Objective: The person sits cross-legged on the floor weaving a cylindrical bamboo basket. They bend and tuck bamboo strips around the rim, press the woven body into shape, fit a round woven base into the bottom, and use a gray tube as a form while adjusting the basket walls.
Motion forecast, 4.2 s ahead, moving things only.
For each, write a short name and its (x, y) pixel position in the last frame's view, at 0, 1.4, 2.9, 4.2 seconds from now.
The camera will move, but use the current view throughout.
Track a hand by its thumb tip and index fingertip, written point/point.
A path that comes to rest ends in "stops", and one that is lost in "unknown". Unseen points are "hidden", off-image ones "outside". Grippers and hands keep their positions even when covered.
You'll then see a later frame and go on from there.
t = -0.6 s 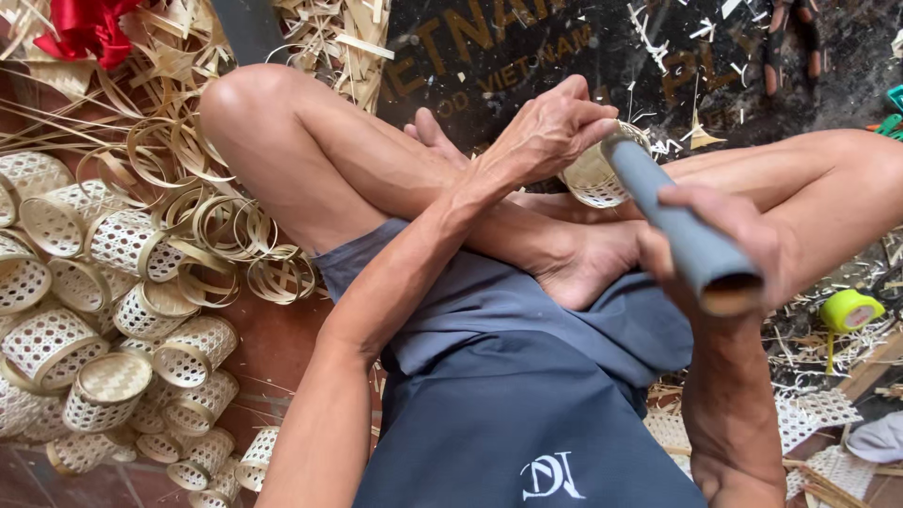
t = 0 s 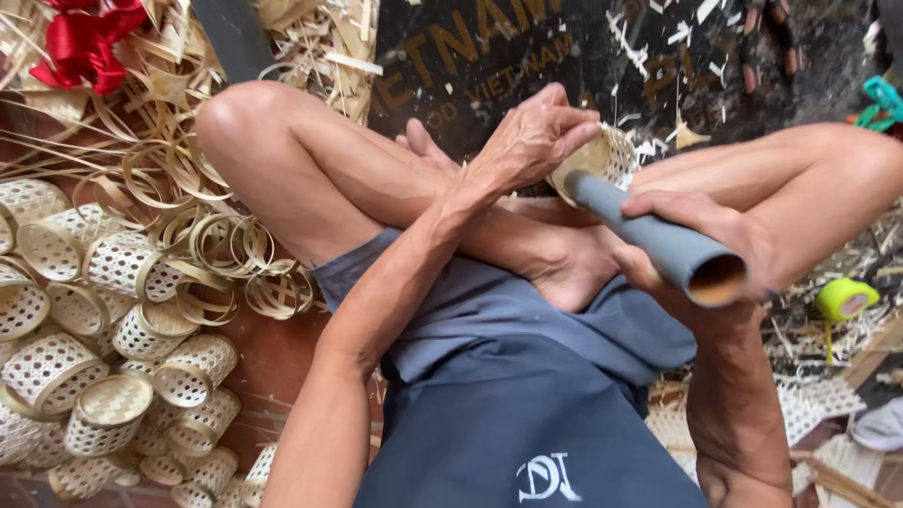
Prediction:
gray plastic tube: (656, 237) (675, 203) (656, 220) (658, 176)
small woven bamboo basket: (594, 164) (581, 160) (591, 153) (600, 137)
left hand: (593, 129)/(595, 117) (580, 118)/(568, 135) (578, 108)/(565, 130) (573, 124)/(576, 114)
right hand: (605, 229)/(646, 195) (608, 198)/(652, 156) (601, 216)/(637, 178) (627, 184)/(668, 145)

